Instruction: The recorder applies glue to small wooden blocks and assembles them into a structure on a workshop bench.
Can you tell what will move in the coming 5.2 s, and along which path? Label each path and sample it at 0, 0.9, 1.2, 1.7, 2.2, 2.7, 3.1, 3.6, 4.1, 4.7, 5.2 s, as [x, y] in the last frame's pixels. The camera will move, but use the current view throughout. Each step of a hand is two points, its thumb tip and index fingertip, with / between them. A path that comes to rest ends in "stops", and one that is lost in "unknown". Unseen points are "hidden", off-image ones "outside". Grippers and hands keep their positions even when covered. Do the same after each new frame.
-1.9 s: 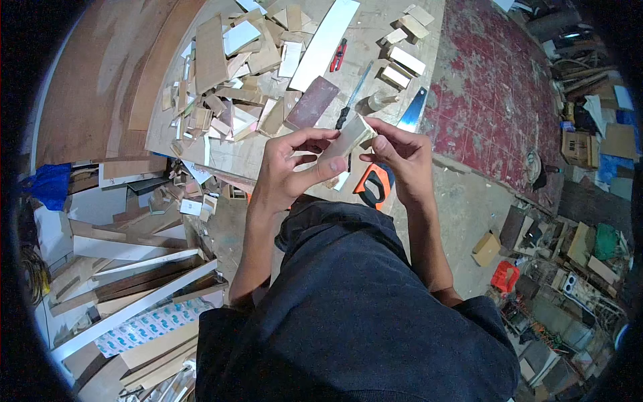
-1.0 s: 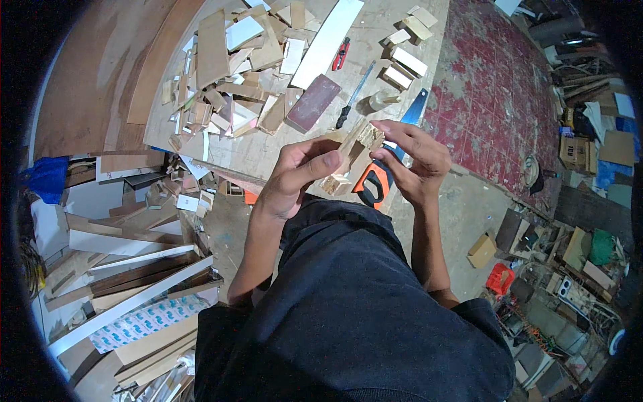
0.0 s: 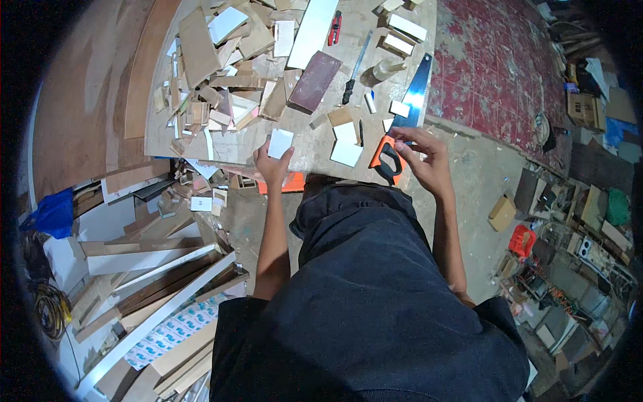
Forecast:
small glued wooden box assembly: [280, 144] [290, 143] [291, 143] [290, 143] [302, 132] [342, 154] [356, 160] [355, 170] [373, 152] [305, 147] [306, 145]
left hand: [292, 149]/[271, 141] [300, 153]/[279, 137] [299, 154]/[281, 137] [297, 153]/[280, 135] [301, 149]/[295, 123] [333, 174]/[339, 132] [354, 176]/[349, 112] [356, 184]/[341, 123] [323, 168]/[317, 161] [277, 199]/[273, 198] [284, 194]/[281, 194]
right hand: [399, 145]/[397, 131] [404, 160]/[400, 151] [407, 161]/[402, 155] [407, 158]/[402, 153] [397, 136]/[394, 131] [365, 148]/[359, 121] [375, 183]/[354, 135] [369, 194]/[355, 154] [372, 170]/[384, 143] [316, 158]/[309, 136] [370, 114]/[378, 107]

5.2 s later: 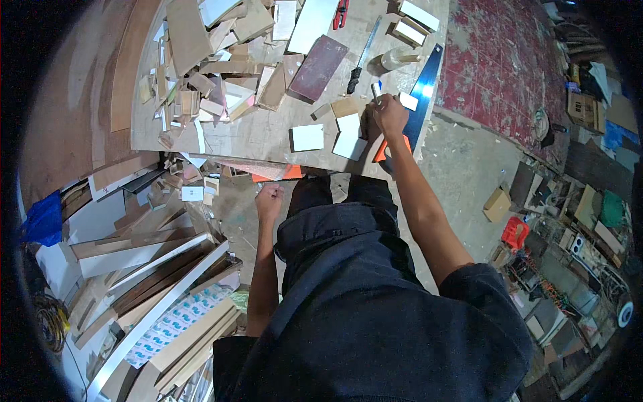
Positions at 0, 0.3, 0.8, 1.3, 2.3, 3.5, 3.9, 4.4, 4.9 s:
narrow white wood strip: [377, 92] [373, 96] [404, 128] [419, 141] [494, 145] [545, 194] [543, 201] [536, 212] [512, 204]
white rectangular plywood panel: [350, 147] [350, 147] [357, 149] [376, 150] [495, 159] [534, 216] [529, 220] [523, 234] [502, 233]
left hand: [281, 187]/[277, 187] [309, 179]/[303, 175] [348, 161]/[364, 143] [365, 163]/[373, 136] [438, 191]/[459, 125] [470, 239]/[484, 162] [471, 243]/[479, 161] [461, 252]/[480, 176] [437, 243]/[470, 175]
right hand: [376, 104]/[385, 98] [380, 103]/[385, 100] [402, 138]/[400, 139] [417, 153]/[414, 152] [469, 148]/[460, 137] [507, 176]/[498, 168] [506, 182]/[499, 170] [502, 188]/[494, 178] [487, 182]/[478, 176]

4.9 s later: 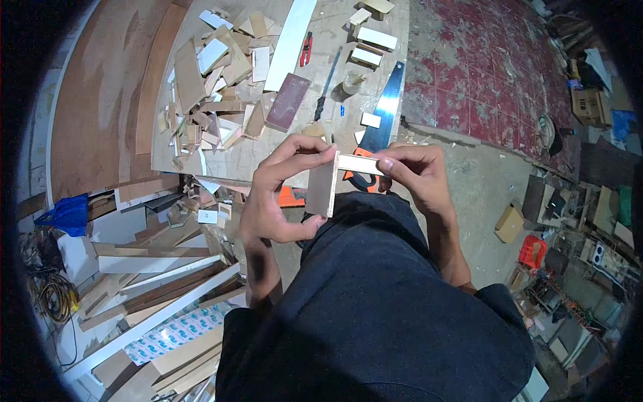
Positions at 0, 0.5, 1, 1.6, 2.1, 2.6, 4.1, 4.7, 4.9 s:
narrow white wood strip: [360, 164] [355, 165] [362, 163] [363, 160] [363, 157] [402, 142] [370, 165] [296, 169] [271, 169]
white rectangular plywood panel: [323, 185] [317, 181] [320, 183] [321, 183] [323, 181] [339, 173] [346, 133] stops
left hand: [316, 218]/[335, 153] [316, 214]/[332, 153] [320, 213]/[336, 153] [324, 212]/[332, 153] [324, 210]/[330, 151] [343, 185]/[340, 159] [340, 150]/[340, 147] [285, 175]/[288, 171] [259, 176]/[261, 174]
right hand: [382, 163]/[373, 160] [362, 162]/[357, 162] [364, 159]/[361, 159] [357, 159]/[357, 155] [359, 158]/[357, 151] [406, 142]/[403, 140] [376, 167]/[374, 167] [310, 136]/[312, 140] [323, 102]/[338, 103]

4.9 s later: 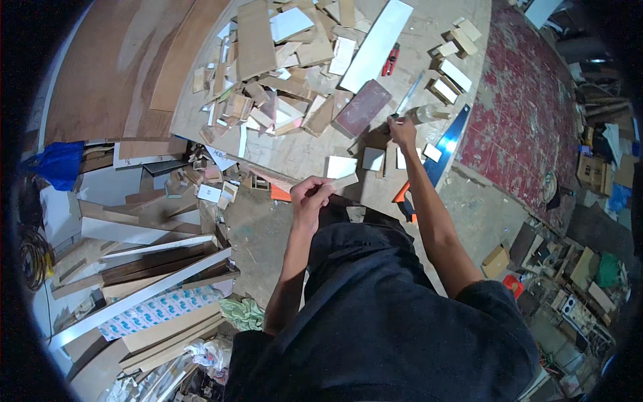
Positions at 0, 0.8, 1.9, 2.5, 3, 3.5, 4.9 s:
narrow white wood strip: [343, 183] [334, 186] [459, 200] [469, 202] [468, 205] [468, 207] [430, 181]
white rectangular plywood panel: [402, 159] [402, 159] [402, 159] [402, 159] [399, 152] [393, 146] [392, 147]
hand saw with orange handle: [433, 169] [433, 169] [430, 169] [421, 167] [418, 157] [409, 152] [414, 154]
thin hacksaw blade with black grip: [405, 102] [399, 108] [511, 172] [513, 181] [510, 185] [507, 188] [442, 196]
small white wood block: [432, 153] [432, 153] [432, 153] [432, 153] [431, 144] [417, 135] [413, 134]
left hand: [327, 188]/[328, 185] [323, 194]/[321, 189] [416, 209]/[405, 189] [405, 213]/[393, 184] [396, 201]/[390, 167] [394, 199]/[384, 167] [430, 179]/[429, 176]
right hand: [383, 118]/[394, 122] [390, 130]/[390, 136] [474, 200]/[471, 205] [482, 204]/[478, 208] [480, 206]/[476, 209] [479, 207]/[475, 211] [448, 185]/[436, 184]

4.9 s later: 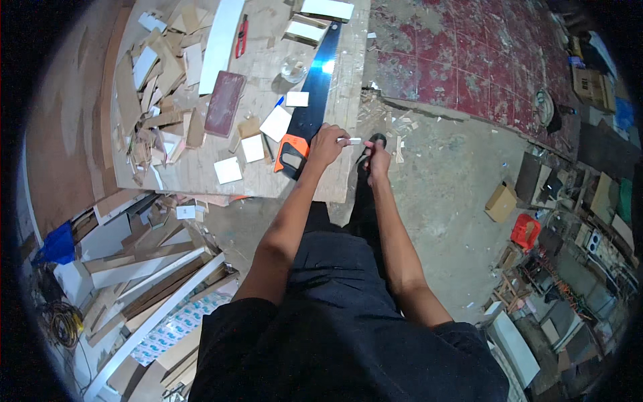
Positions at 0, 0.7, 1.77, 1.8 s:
thin hacksaw blade with black grip: [368, 158] [358, 142] stops
right hand: [380, 139]/[364, 142] [360, 163]/[358, 164] [353, 160]/[357, 164] [352, 161]/[357, 164]

